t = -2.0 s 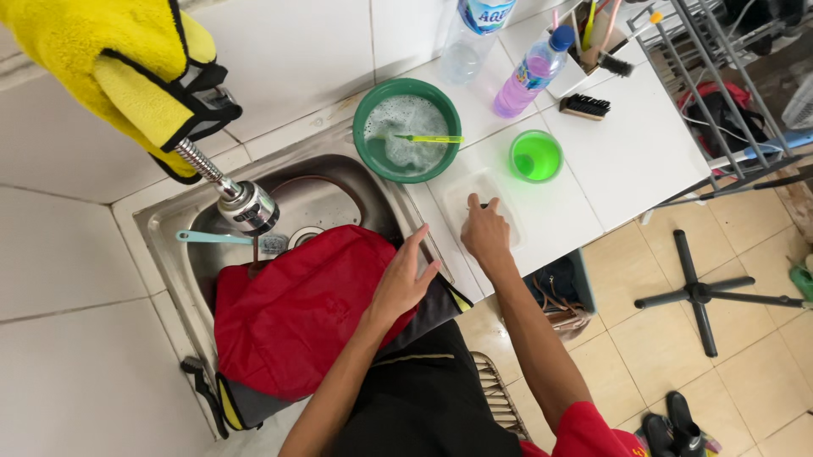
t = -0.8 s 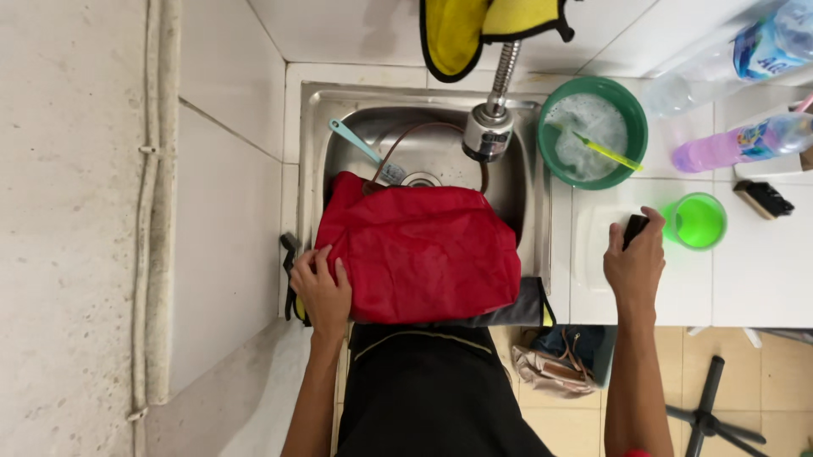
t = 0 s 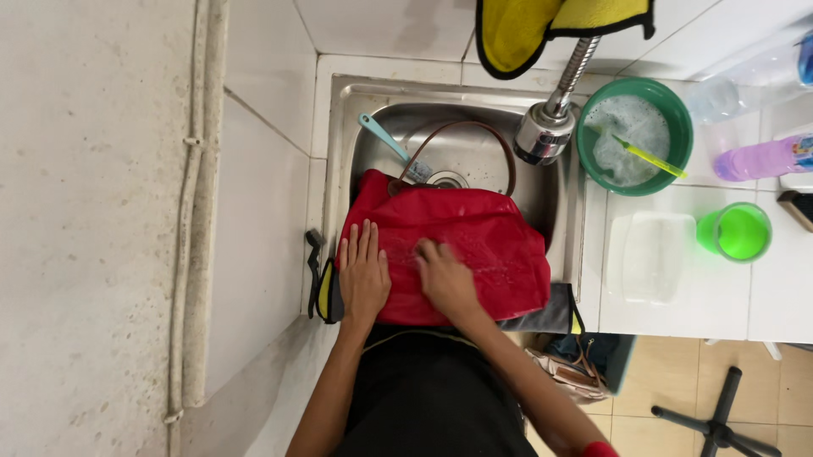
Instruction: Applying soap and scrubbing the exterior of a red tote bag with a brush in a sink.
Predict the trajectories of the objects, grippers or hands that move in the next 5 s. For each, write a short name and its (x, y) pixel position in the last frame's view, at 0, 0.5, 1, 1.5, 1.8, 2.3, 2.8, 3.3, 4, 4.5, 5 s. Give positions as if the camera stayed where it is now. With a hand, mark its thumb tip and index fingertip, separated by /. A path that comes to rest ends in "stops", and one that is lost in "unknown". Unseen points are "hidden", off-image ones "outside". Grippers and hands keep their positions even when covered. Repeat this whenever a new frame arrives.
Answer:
small black scrub brush: (428, 254) (492, 232) (504, 225) (500, 224) (448, 248) (512, 266) (498, 277) (419, 286) (423, 309) (509, 277) (431, 266)
left hand: (383, 249)/(376, 224) (381, 250)/(374, 225) (382, 252)/(377, 226) (378, 250)/(375, 226) (372, 252)/(373, 231) (361, 253)/(376, 236) (358, 253)/(373, 238) (352, 252)/(373, 240) (351, 240)/(367, 234) (401, 254)/(380, 231) (422, 270)/(422, 239)
right hand: (417, 260)/(421, 244) (476, 237)/(480, 221) (490, 228)/(494, 221) (489, 232)/(493, 218) (436, 260)/(441, 243) (497, 271)/(504, 259) (483, 282)/(492, 273) (409, 293)/(409, 284) (427, 318)/(411, 315) (497, 282)/(499, 272) (413, 272)/(421, 269)

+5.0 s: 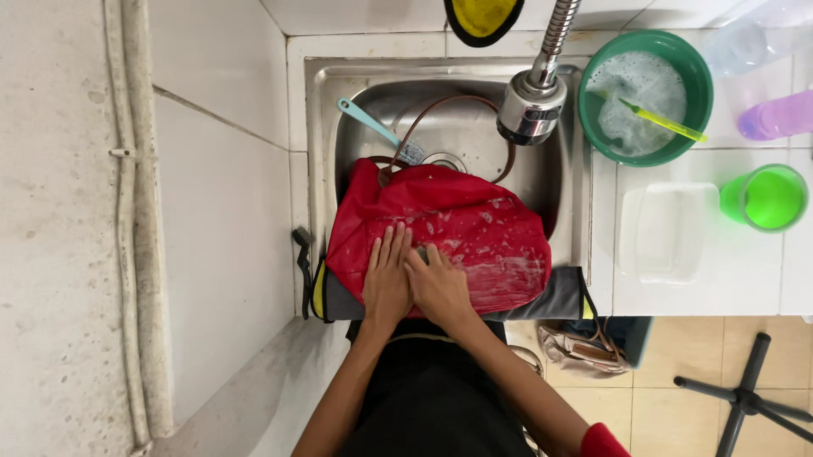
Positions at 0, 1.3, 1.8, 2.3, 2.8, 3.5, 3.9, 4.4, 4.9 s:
small black scrub brush: (423, 258) (372, 251) (423, 232) (443, 216) (488, 209) (406, 215) (434, 200) (380, 221) (418, 221)
left hand: (414, 263)/(410, 229) (354, 259)/(352, 232) (355, 261)/(351, 235) (355, 259)/(351, 234) (357, 259)/(351, 233) (387, 237)/(367, 231) (370, 236)/(371, 241) (363, 232)/(367, 240) (371, 240)/(371, 241)
right hand: (404, 265)/(413, 262) (361, 260)/(360, 246) (411, 239)/(413, 229) (435, 226)/(433, 215) (476, 216)/(477, 208) (389, 221)/(396, 209) (423, 213)/(425, 195) (364, 228)/(367, 213) (406, 229)/(403, 221)

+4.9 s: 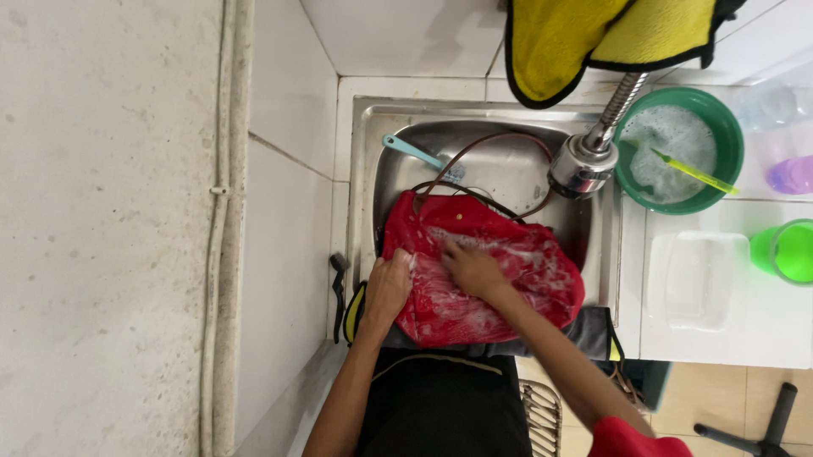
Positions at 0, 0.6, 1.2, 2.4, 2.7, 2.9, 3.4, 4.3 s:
small black scrub brush: (453, 251) (540, 228) (421, 252) (421, 309) (454, 339) (432, 336) (471, 339) (549, 315)
left hand: (408, 266)/(408, 268) (406, 261)/(408, 264) (405, 259)/(404, 263) (389, 257)/(397, 261) (406, 264)/(413, 255) (410, 326)/(419, 303) (408, 322)/(406, 284) (407, 320)/(404, 284)
right hand: (442, 259)/(439, 251) (540, 238)/(533, 228) (410, 254)/(425, 246) (408, 320)/(415, 313) (450, 350)/(445, 328) (431, 350)/(420, 326) (468, 352)/(454, 331) (537, 316)/(550, 301)

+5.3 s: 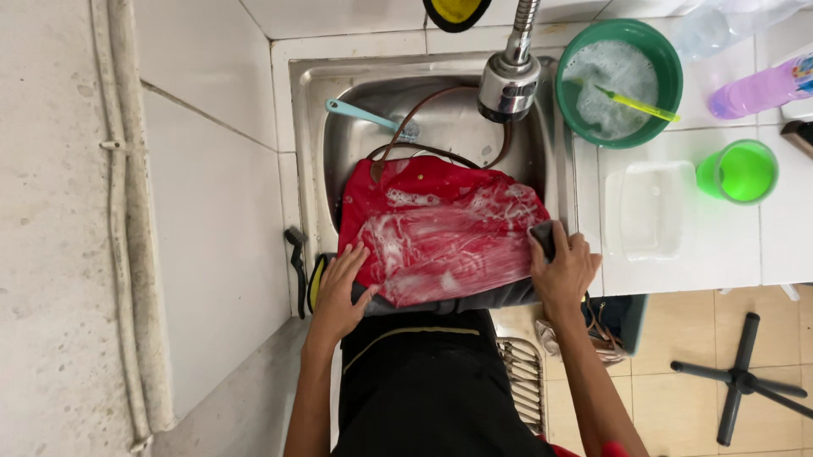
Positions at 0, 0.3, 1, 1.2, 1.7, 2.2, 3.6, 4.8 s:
red tote bag: (442, 231) (443, 231) (449, 243) (446, 240) (442, 244) (446, 244) (444, 240) (460, 240)
small black scrub brush: (544, 240) (425, 262) (465, 216) (424, 239) (431, 217) (484, 183) (513, 199) (564, 266)
left hand: (378, 288)/(369, 249) (384, 288)/(362, 238) (387, 273)/(371, 274) (372, 281)/(361, 284) (374, 279)/(370, 279) (375, 278)/(377, 277) (475, 177)/(482, 171) (397, 304)/(406, 295)
right hand: (529, 238)/(552, 224) (418, 270)/(426, 247) (448, 219)/(451, 200) (409, 251)/(400, 235) (426, 227)/(426, 218) (489, 195)/(472, 192) (512, 210)/(501, 196) (548, 264)/(539, 247)

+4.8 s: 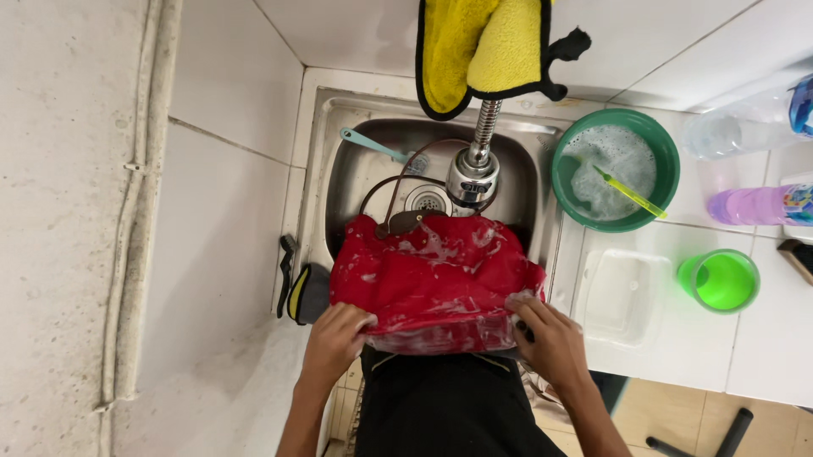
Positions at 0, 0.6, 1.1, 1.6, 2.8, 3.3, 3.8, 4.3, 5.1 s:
red tote bag: (434, 282) (435, 285) (425, 292) (434, 290) (407, 281) (402, 279) (407, 290) (417, 294) (429, 297)
small black scrub brush: (525, 330) (554, 316) (566, 352) (551, 291) (544, 280) (527, 206) (526, 321) (542, 332) (545, 282)
left hand: (364, 327)/(373, 322) (359, 297)/(356, 300) (357, 370)/(359, 345) (360, 278)/(354, 267) (502, 356)/(491, 330) (480, 362)/(469, 367) (460, 353)/(448, 367) (503, 344)/(503, 337) (346, 284)/(331, 289)
right hand: (511, 324)/(506, 306) (540, 314)/(537, 296) (550, 342)/(549, 339) (514, 314)/(516, 295) (530, 271)/(533, 262) (522, 213)/(515, 220) (512, 339)/(512, 315) (536, 332)/(533, 323) (499, 259)/(518, 262)

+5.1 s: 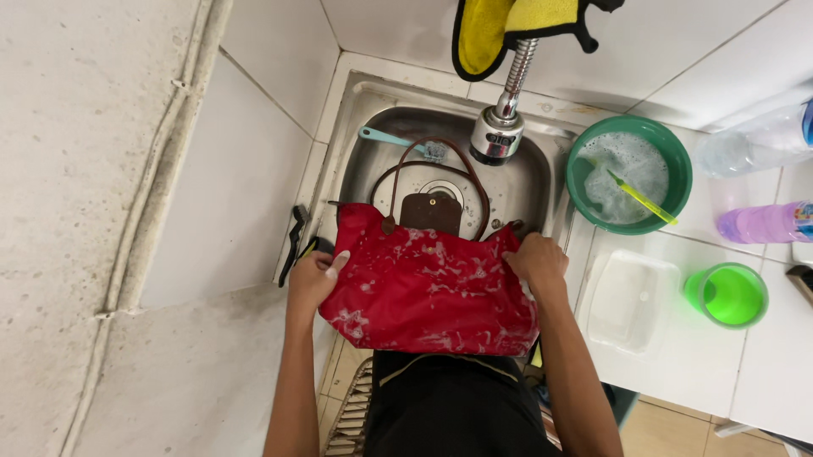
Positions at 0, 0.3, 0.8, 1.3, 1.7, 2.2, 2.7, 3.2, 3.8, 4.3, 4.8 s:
red tote bag: (432, 286) (437, 281) (437, 240) (435, 236) (441, 245) (436, 258) (432, 260) (428, 260) (430, 265) stops
small black scrub brush: (551, 276) (554, 258) (500, 255) (532, 295) (622, 321) (633, 295) (384, 251) (372, 295) (403, 275) (428, 285) (505, 298)
left hand: (353, 258)/(336, 265) (339, 226)/(344, 235) (373, 220)/(354, 203) (363, 255)/(355, 228) (367, 249)/(327, 206) (362, 244)/(343, 226) (348, 254)/(334, 245) (333, 280)/(323, 259) (337, 272)/(336, 266) (330, 266)/(341, 259) (334, 260)/(339, 263)
right hand: (506, 255)/(525, 259) (537, 262)/(540, 264) (494, 254)/(495, 232) (558, 264)/(538, 273) (607, 306)/(641, 300) (619, 290)/(643, 295) (369, 249)/(383, 245) (365, 306)/(374, 278) (390, 276)/(412, 258) (420, 297)/(422, 276) (489, 301)/(496, 290)

